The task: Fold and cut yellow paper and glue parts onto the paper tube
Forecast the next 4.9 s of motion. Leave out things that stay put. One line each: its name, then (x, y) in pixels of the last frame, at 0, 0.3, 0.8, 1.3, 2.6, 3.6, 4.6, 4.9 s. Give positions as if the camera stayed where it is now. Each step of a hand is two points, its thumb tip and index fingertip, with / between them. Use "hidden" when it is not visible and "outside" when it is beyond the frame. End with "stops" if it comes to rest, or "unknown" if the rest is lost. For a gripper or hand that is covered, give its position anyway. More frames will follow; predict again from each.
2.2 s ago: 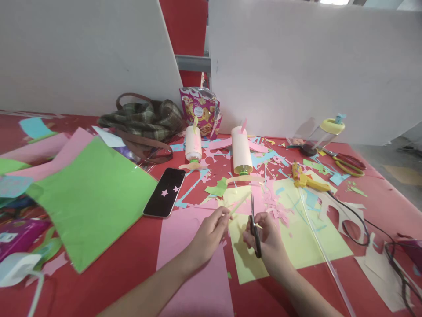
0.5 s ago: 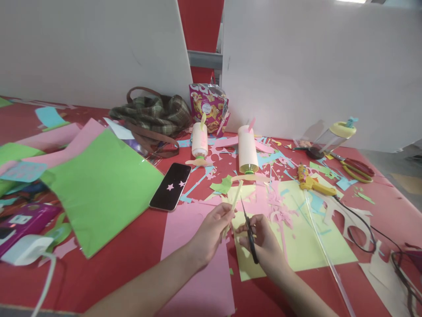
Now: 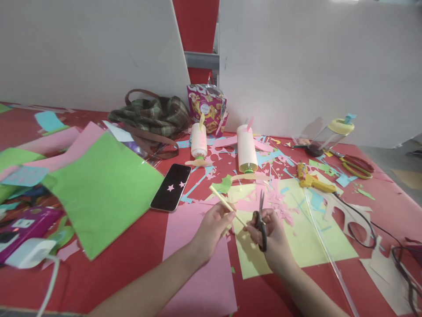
black-handled scissors: (261, 222) (273, 213) (285, 210) (282, 214) (244, 237) stops
folded yellow paper strip: (228, 207) (231, 213) (244, 206) (248, 213) (234, 212) stops
left hand: (236, 213)/(234, 212) (238, 218)/(235, 216) (225, 205)/(224, 194) (235, 214)/(236, 215) (232, 215)/(233, 219) (231, 215)/(232, 221) stops
right hand: (247, 227)/(262, 221) (261, 218)/(273, 216) (269, 215)/(281, 215) (267, 217)/(282, 218) (240, 241)/(246, 242) (236, 241)/(249, 246) stops

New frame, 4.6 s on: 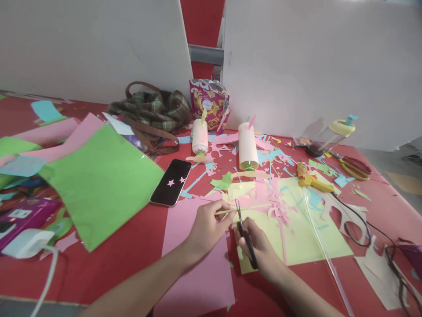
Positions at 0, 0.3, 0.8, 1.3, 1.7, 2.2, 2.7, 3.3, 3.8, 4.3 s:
black-handled scissors: (244, 234) (244, 234) (245, 232) (258, 215) (260, 212) stops
folded yellow paper strip: (233, 210) (233, 210) (225, 212) (225, 206) (226, 203) (229, 203) (233, 216) (239, 221) (232, 243) (226, 228)
left hand: (233, 213)/(234, 217) (233, 213)/(232, 220) (234, 212)/(232, 219) (234, 207)/(230, 213) (230, 202)/(224, 210) (230, 201)/(225, 210) (242, 218)/(240, 225) (245, 223)/(248, 229) (245, 237)/(246, 242) (240, 214)/(237, 215)
right hand: (238, 237)/(246, 241) (235, 237)/(249, 242) (236, 235)/(253, 240) (254, 219)/(261, 221) (264, 217)/(263, 216) (264, 215)/(263, 218) (250, 224)/(247, 215) (255, 224)/(246, 228) (251, 232)/(243, 237) (287, 248)/(277, 221)

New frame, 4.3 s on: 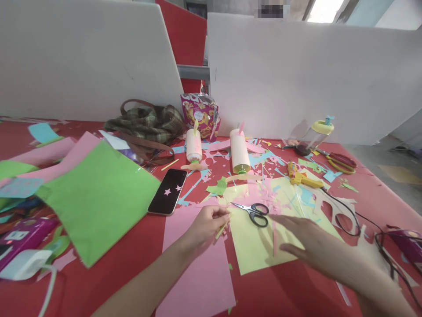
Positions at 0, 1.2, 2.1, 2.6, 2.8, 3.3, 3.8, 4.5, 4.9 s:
folded yellow paper strip: (222, 230) (223, 224) (221, 213) (222, 213) (222, 213) (222, 212) (221, 211) (216, 203) (207, 208)
yellow hot glue gun: (301, 178) (312, 172) (265, 215) (265, 215) (265, 215) (264, 214) (272, 205) (302, 188) (295, 191)
left hand: (234, 215)/(232, 216) (230, 212)/(226, 214) (225, 205)/(223, 207) (226, 206)/(225, 209) (227, 206)/(226, 209) (228, 206)/(227, 210) (227, 206)/(225, 208) (220, 202)/(221, 203) (208, 210)/(210, 214)
right hand: (281, 244)/(270, 219) (300, 188)/(302, 188) (261, 227)/(253, 223) (260, 228)/(254, 225) (260, 228)/(255, 225) (261, 227)/(253, 221) (266, 216)/(269, 217) (301, 195)/(309, 187) (297, 197)/(304, 190)

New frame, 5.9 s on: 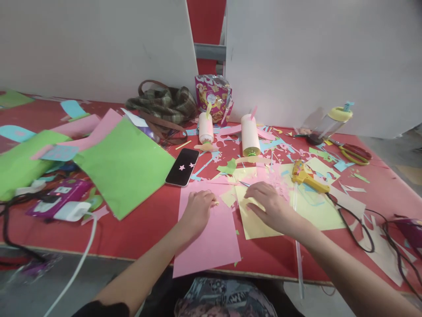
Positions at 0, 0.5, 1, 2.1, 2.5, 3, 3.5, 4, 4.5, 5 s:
left hand: (215, 201)/(216, 208) (209, 202)/(216, 204) (212, 203)/(216, 206) (213, 207)/(217, 213) (212, 211)/(218, 212) (211, 216)/(219, 212) (212, 214)/(217, 209) (215, 214)/(217, 215) (210, 221)/(218, 215) (212, 216)/(217, 210)
right hand: (250, 204)/(245, 201) (219, 198)/(219, 201) (220, 200)/(220, 204) (229, 205)/(228, 210) (236, 213)/(234, 219) (232, 228)/(220, 222) (232, 228)/(220, 223) (231, 223)/(221, 214) (232, 211)/(220, 207) (232, 211)/(219, 204)

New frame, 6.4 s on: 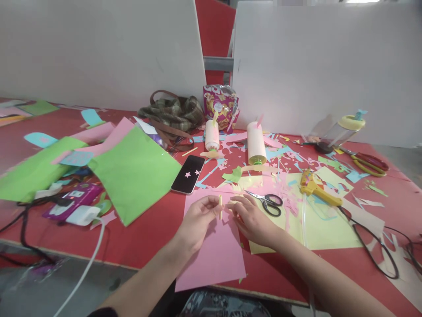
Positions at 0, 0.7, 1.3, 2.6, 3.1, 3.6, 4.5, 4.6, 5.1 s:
folded yellow paper strip: (221, 208) (223, 180) (223, 173) (220, 168) (206, 159) (216, 175) (227, 174) (228, 174) (242, 165)
yellow hot glue gun: (315, 189) (315, 189) (315, 189) (315, 189) (315, 189) (315, 189) (309, 184) (309, 185) (314, 178)
large paper tube with pink wings: (256, 144) (256, 144) (255, 142) (268, 154) stops
left hand: (224, 206)/(221, 209) (227, 178)/(225, 180) (223, 175)/(224, 178) (219, 170)/(220, 174) (202, 165)/(203, 167) (213, 178)/(215, 181) (228, 176)/(226, 182) (229, 175)/(228, 182) (246, 170)/(243, 167)
right hand: (236, 216)/(228, 212) (264, 175)/(261, 173) (252, 149)/(264, 143) (249, 195)/(244, 200) (254, 174)/(252, 177) (235, 170)/(235, 165) (316, 189)/(313, 182) (319, 191)/(317, 184) (321, 189)/(319, 178)

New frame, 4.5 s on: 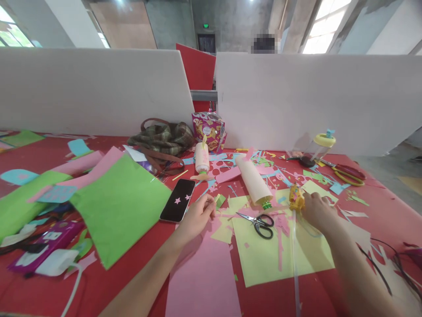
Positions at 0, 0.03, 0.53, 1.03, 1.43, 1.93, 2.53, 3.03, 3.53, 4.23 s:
folded yellow paper strip: (216, 201) (217, 201) (230, 191) (225, 189) (225, 192) (230, 193) (228, 200) (229, 205) (231, 208) (232, 208)
yellow hot glue gun: (297, 201) (298, 201) (301, 193) (300, 186) (276, 196) (268, 206) (267, 211) (269, 212) (267, 210) (269, 208)
left hand: (217, 203)/(215, 209) (218, 202)/(217, 209) (233, 196)/(231, 193) (226, 194)/(224, 199) (224, 197)/(224, 198) (229, 202)/(226, 209) (229, 201)/(225, 213) stops
right hand: (304, 206)/(301, 198) (307, 207)/(304, 199) (309, 204)/(306, 193) (291, 201)/(291, 206) (273, 210)/(271, 221) (263, 220)/(259, 223) (262, 225)/(264, 232) (262, 223)/(265, 228) (263, 221)/(264, 224) (265, 218)/(266, 223)

